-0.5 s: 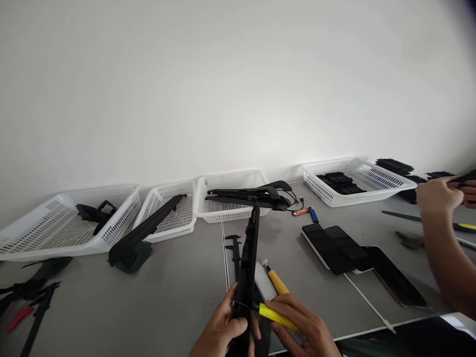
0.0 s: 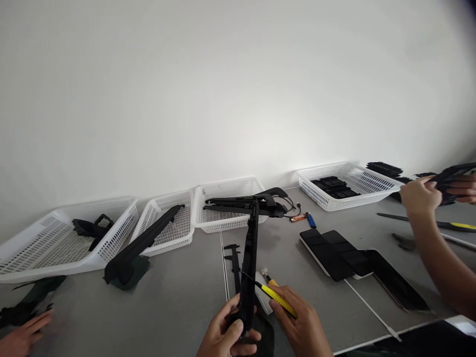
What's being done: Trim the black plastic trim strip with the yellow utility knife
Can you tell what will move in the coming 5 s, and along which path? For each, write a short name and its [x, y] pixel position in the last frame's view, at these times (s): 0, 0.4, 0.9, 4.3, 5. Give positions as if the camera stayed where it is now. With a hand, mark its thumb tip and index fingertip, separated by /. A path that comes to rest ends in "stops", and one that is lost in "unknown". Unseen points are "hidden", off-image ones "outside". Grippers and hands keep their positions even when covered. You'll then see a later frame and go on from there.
black plastic trim strip: [248, 270] [238, 257] stops
yellow utility knife: [274, 296] [261, 307] [258, 335] [259, 333] [265, 318]
left hand: [239, 317]/[241, 295] [226, 295]/[233, 291] [214, 298]/[224, 284] [207, 303]/[228, 297] [222, 300]/[229, 297]
right hand: [269, 304]/[263, 293] [259, 308]/[253, 296] [253, 340]/[245, 318] [256, 346]/[250, 323] [265, 330]/[258, 310]

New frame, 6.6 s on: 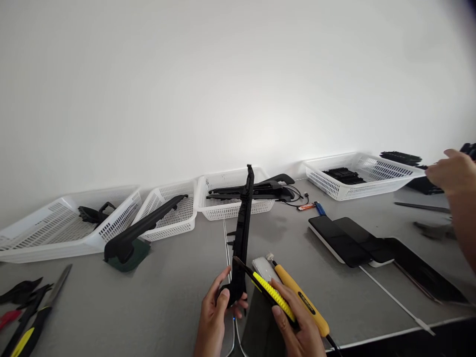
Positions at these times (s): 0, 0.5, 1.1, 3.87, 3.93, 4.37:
black plastic trim strip: [242, 238] [226, 241] [229, 253] [240, 285] stops
yellow utility knife: [269, 292] [271, 284] [272, 284] [269, 284] [270, 283] [279, 279]
left hand: [227, 282]/[229, 268] [229, 288]/[225, 268] [233, 306]/[228, 273] [237, 290]/[237, 281] [238, 294]/[239, 283] unknown
right hand: [275, 304]/[271, 283] [274, 302]/[271, 288] [281, 308]/[275, 289] [277, 301]/[273, 286] [279, 300]/[274, 285] [284, 299]/[279, 285]

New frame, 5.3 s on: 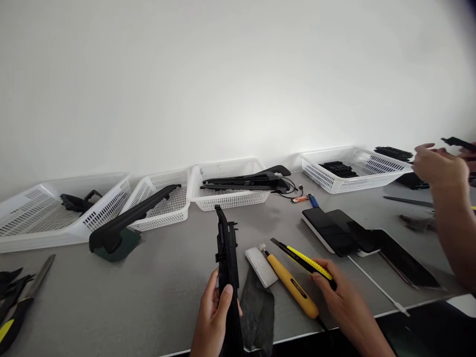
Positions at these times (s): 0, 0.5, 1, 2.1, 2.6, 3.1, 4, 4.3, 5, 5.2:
black plastic trim strip: [228, 283] [228, 286] [230, 281] [236, 280] [237, 270] [229, 276] [240, 279] [242, 279] [241, 275] [237, 278]
white rectangular block: [261, 267] [261, 267] [260, 262] [227, 262] [229, 238] [232, 278] [249, 260] [255, 252] [267, 239] [237, 246]
left hand: [228, 279]/[221, 267] [225, 279]/[216, 263] [233, 283]/[223, 265] [242, 298]/[233, 267] [240, 298]/[232, 268] [234, 295]/[224, 268] [245, 298]/[231, 271] [246, 299]/[233, 271] [243, 299]/[230, 273] [238, 293]/[228, 271]
right hand: [313, 269]/[310, 266] [309, 257]/[317, 274] [268, 264]/[264, 256] [256, 260]/[238, 243] [254, 250]/[233, 235] [254, 271]/[236, 256] [261, 250]/[262, 239] [271, 248]/[275, 237] [284, 240]/[281, 233] [253, 253]/[249, 253]

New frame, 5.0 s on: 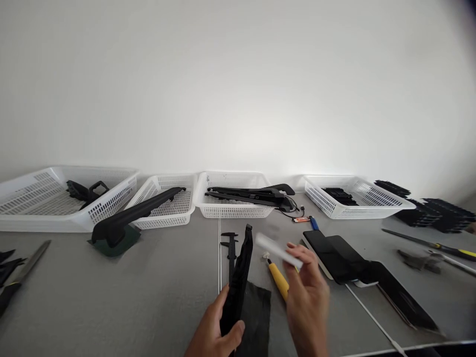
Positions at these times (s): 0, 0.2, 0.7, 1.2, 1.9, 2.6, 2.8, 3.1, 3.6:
black plastic trim strip: [237, 290] [232, 292] [236, 292] [231, 289] [228, 282] [226, 290] [226, 282] [245, 287] [234, 293]
white rectangular block: [278, 251] [246, 255] [255, 249] [243, 266] [240, 288] [239, 329] [234, 301] [258, 273] [246, 284]
left hand: [238, 316]/[225, 286] [234, 308]/[222, 284] [239, 316]/[227, 286] [234, 311]/[220, 285] [233, 309]/[221, 280] [236, 316]/[228, 288] [236, 317]/[226, 289] [237, 319]/[234, 295] [230, 319]/[226, 292]
right hand: [286, 258]/[283, 250] [254, 267]/[249, 267] [264, 251]/[264, 245] [257, 271]/[255, 266] [249, 291]/[251, 288] [250, 306]/[253, 329] [243, 288]/[245, 306] [270, 269]/[257, 277] [259, 279]/[253, 297]

